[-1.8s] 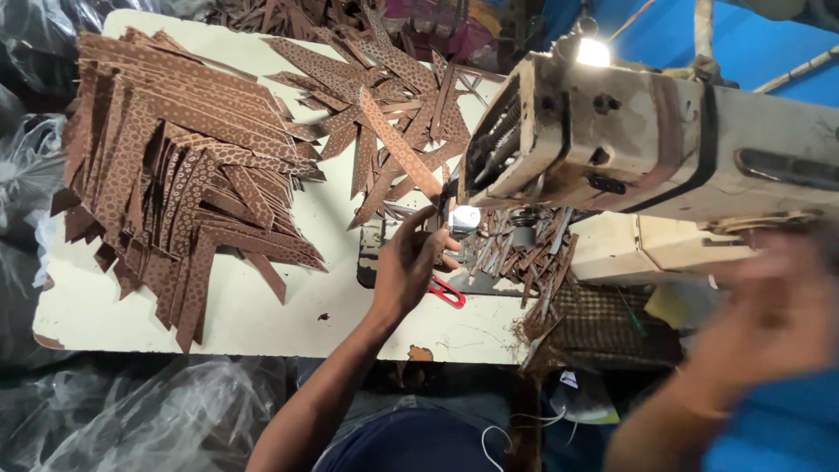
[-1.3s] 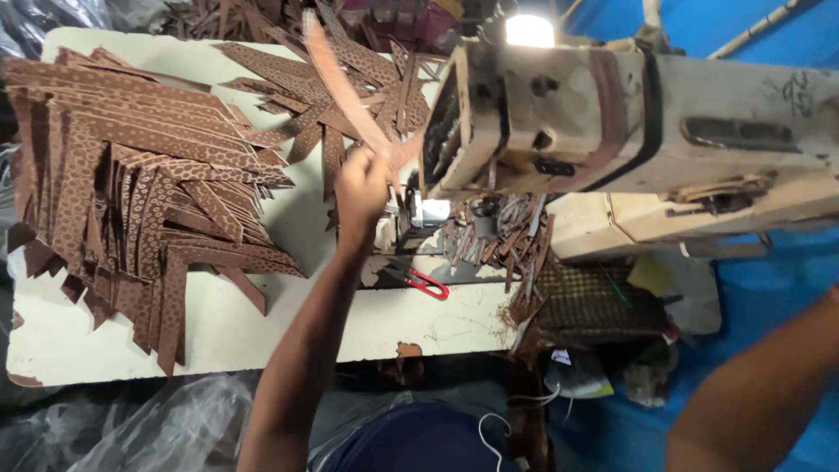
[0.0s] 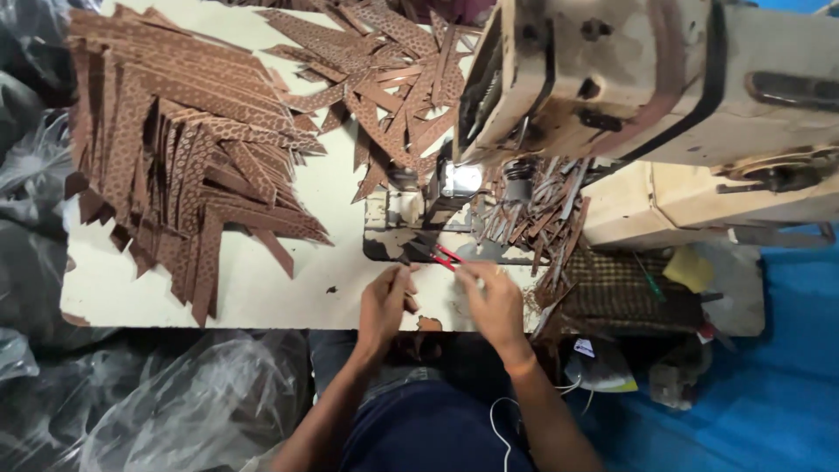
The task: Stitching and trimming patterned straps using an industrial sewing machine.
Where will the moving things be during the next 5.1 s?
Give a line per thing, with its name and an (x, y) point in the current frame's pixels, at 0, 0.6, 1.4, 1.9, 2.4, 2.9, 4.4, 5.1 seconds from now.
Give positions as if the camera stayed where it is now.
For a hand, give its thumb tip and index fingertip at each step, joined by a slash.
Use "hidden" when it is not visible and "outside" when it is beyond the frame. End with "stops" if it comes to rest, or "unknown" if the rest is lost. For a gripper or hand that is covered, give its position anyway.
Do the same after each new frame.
red thread snips: (442, 256) (438, 284) (439, 295) (447, 281) (441, 285) (482, 287) stops
brown patterned V-shaped strap: hidden hidden hidden hidden hidden hidden (436, 272) (455, 311)
thin brown strip: (408, 282) (433, 271) (433, 272) (429, 271) (429, 275) (419, 311) (433, 292) (447, 277)
left hand: (406, 272)/(419, 273) (420, 281)/(410, 296) (415, 285)/(405, 305) (415, 286)/(406, 303) (415, 288)/(406, 303) (408, 306)/(412, 323) (419, 268)/(425, 263) (445, 309)/(447, 295)
right hand: (457, 279)/(458, 275) (445, 290)/(452, 287) (442, 294)/(452, 297) (449, 288)/(456, 289) (444, 286)/(451, 288) (430, 307)/(418, 283) (447, 321)/(438, 312) (455, 278)/(452, 270)

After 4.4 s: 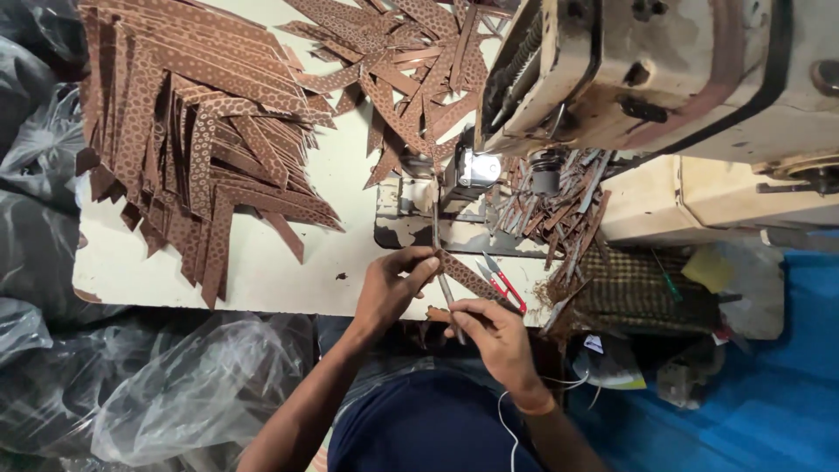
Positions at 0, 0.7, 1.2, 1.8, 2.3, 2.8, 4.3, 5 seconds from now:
brown patterned V-shaped strap: (448, 265) (467, 306) (472, 308) (460, 298) (458, 294) (451, 293) (473, 192) (467, 172)
thin brown strip: (444, 286) (460, 271) (465, 276) (454, 262) (450, 262) (443, 260) (454, 228) (447, 201)
left hand: (431, 261)/(437, 255) (456, 304)/(459, 289) (461, 306)/(452, 300) (452, 294)/(443, 288) (447, 290)/(440, 287) (443, 293)/(432, 286) (472, 185)/(450, 173) (459, 168)/(447, 159)
right hand: (457, 317)/(449, 307) (468, 273)/(465, 264) (471, 264)/(488, 252) (477, 276)/(474, 270) (455, 316)/(464, 283) (516, 257)/(518, 236) (473, 220)/(484, 184) (467, 197)/(470, 154)

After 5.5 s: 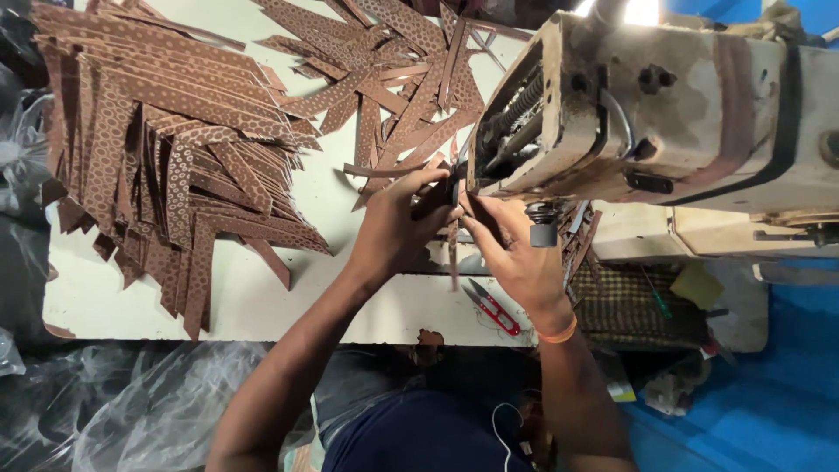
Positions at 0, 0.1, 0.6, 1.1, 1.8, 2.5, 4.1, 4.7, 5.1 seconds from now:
red thread snips: (493, 308) (493, 308) (493, 308) (476, 313) (422, 280) (410, 275) (470, 277) stops
brown patterned V-shaped strap: (468, 201) (469, 201) (456, 230) (462, 225) (462, 225) (462, 225) (434, 147) (400, 104) (348, 89)
thin brown strip: (454, 256) (453, 252) hidden hidden (383, 220) (342, 287) hidden hidden hidden
left hand: (454, 208)/(443, 172) (457, 210)/(444, 173) (447, 236)/(438, 198) (406, 239)/(381, 213) (373, 265)/(374, 245) (331, 332)/(328, 315) (456, 221)/(449, 182) (419, 119)/(426, 147) (398, 207)/(417, 218)
right hand: (467, 220)/(469, 194) (469, 219)/(469, 194) (521, 243)/(533, 224) (472, 321)/(482, 301) (428, 256)/(420, 273) (417, 257)/(408, 267) outside unknown

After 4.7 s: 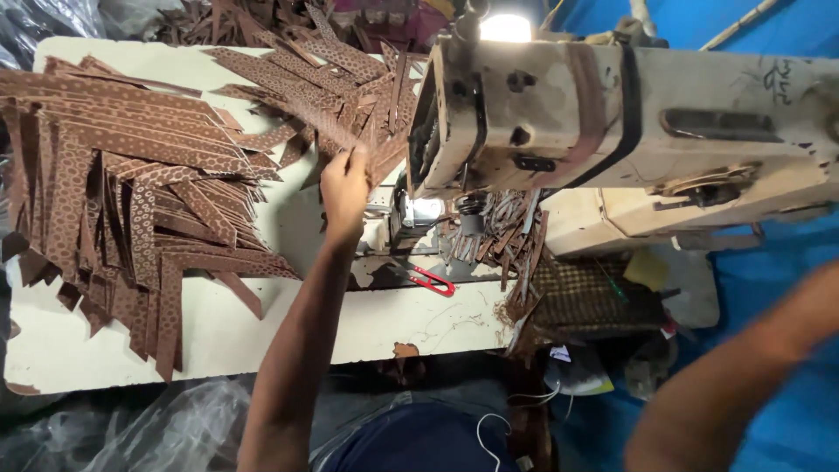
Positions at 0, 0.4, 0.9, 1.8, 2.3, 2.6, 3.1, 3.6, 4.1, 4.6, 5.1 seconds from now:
red thread snips: (426, 279) (426, 279) (426, 279) (422, 284) (413, 331) (414, 318) (396, 332) (412, 322) (402, 330) (416, 321) (466, 300)
brown patterned V-shaped strap: (351, 142) (296, 140) stops
thin brown strip: hidden hidden (435, 308) (383, 314) (381, 308) (385, 304) (389, 304) (392, 302) (391, 299) (390, 302) (386, 321)
left hand: (362, 149)/(373, 172) (355, 227)/(375, 235) (432, 314)/(438, 300) (365, 349)/(372, 319) (366, 349)/(371, 322) (364, 349)/(371, 325) (365, 352)/(372, 324) (368, 351)/(372, 323) (366, 352)/(371, 323) (366, 350)/(371, 322) (360, 350)/(371, 335)

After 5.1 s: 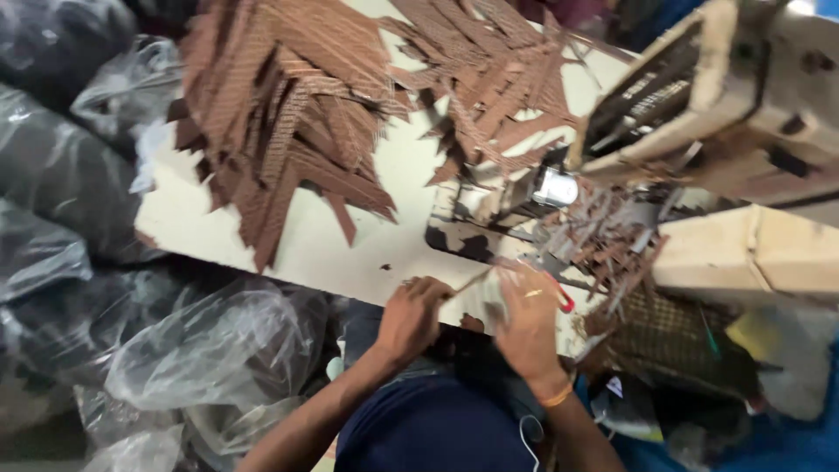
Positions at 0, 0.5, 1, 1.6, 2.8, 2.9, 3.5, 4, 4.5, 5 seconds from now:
red thread snips: (557, 294) (549, 276) stops
brown patterned V-shaped strap: hidden (222, 32) (422, 214) (507, 280) (515, 280) (509, 286) (477, 294) (513, 297) (500, 274) (511, 315)
thin brown strip: (467, 285) (471, 270) (570, 240) hidden hidden hidden (519, 320) (510, 269) (496, 299) (512, 281)
left hand: (432, 302)/(448, 292) (244, 42)/(226, 28) (402, 223)/(413, 208) (488, 294)/(498, 276) (412, 317)/(419, 320) (403, 270)/(406, 261) (463, 282)/(469, 280) (505, 290)/(511, 288) (492, 267)/(493, 262) (498, 312)/(504, 298)
right hand: (492, 295)/(505, 274) (480, 295)/(475, 286) (549, 282)/(547, 265) (524, 301)/(509, 300) (533, 299)/(521, 297) (527, 305)/(516, 305) (528, 298)/(519, 286) (505, 307)/(497, 295) (508, 329)/(499, 316) (515, 298)/(511, 289)

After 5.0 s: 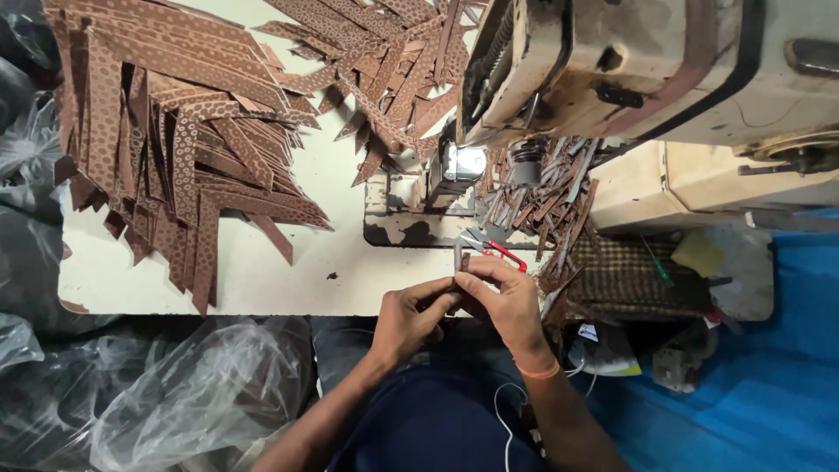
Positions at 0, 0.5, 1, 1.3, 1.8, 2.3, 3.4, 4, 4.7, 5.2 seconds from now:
red thread snips: (498, 250) (498, 250) (498, 250) (498, 250) (498, 250) (498, 250) (498, 250) (498, 250) (491, 238) (417, 235)
brown patterned V-shaped strap: (464, 296) (465, 295) (468, 305) (469, 306) (461, 253) (456, 160) (454, 147) (449, 162) (457, 173) (457, 173)
thin brown strip: (458, 262) (462, 266) (464, 273) (461, 274) (465, 223) (431, 217) (439, 206) (410, 232) (405, 167) (381, 186)
left hand: (451, 296)/(457, 280) (454, 300)/(457, 289) (460, 308)/(450, 302) (458, 306)/(448, 302) (452, 251)/(435, 224) (450, 162)/(435, 155) (440, 166)/(437, 136) (432, 165)/(437, 140) (398, 189)/(388, 170) (375, 209)/(373, 199)
right hand: (462, 279)/(457, 271) (463, 277)/(463, 269) (468, 266)/(483, 251) (469, 262)/(479, 250) (459, 275)/(464, 235) (448, 167)/(457, 147) (457, 159)/(458, 143) (485, 158)/(495, 138) (504, 249)/(503, 241) (434, 207)/(425, 229)

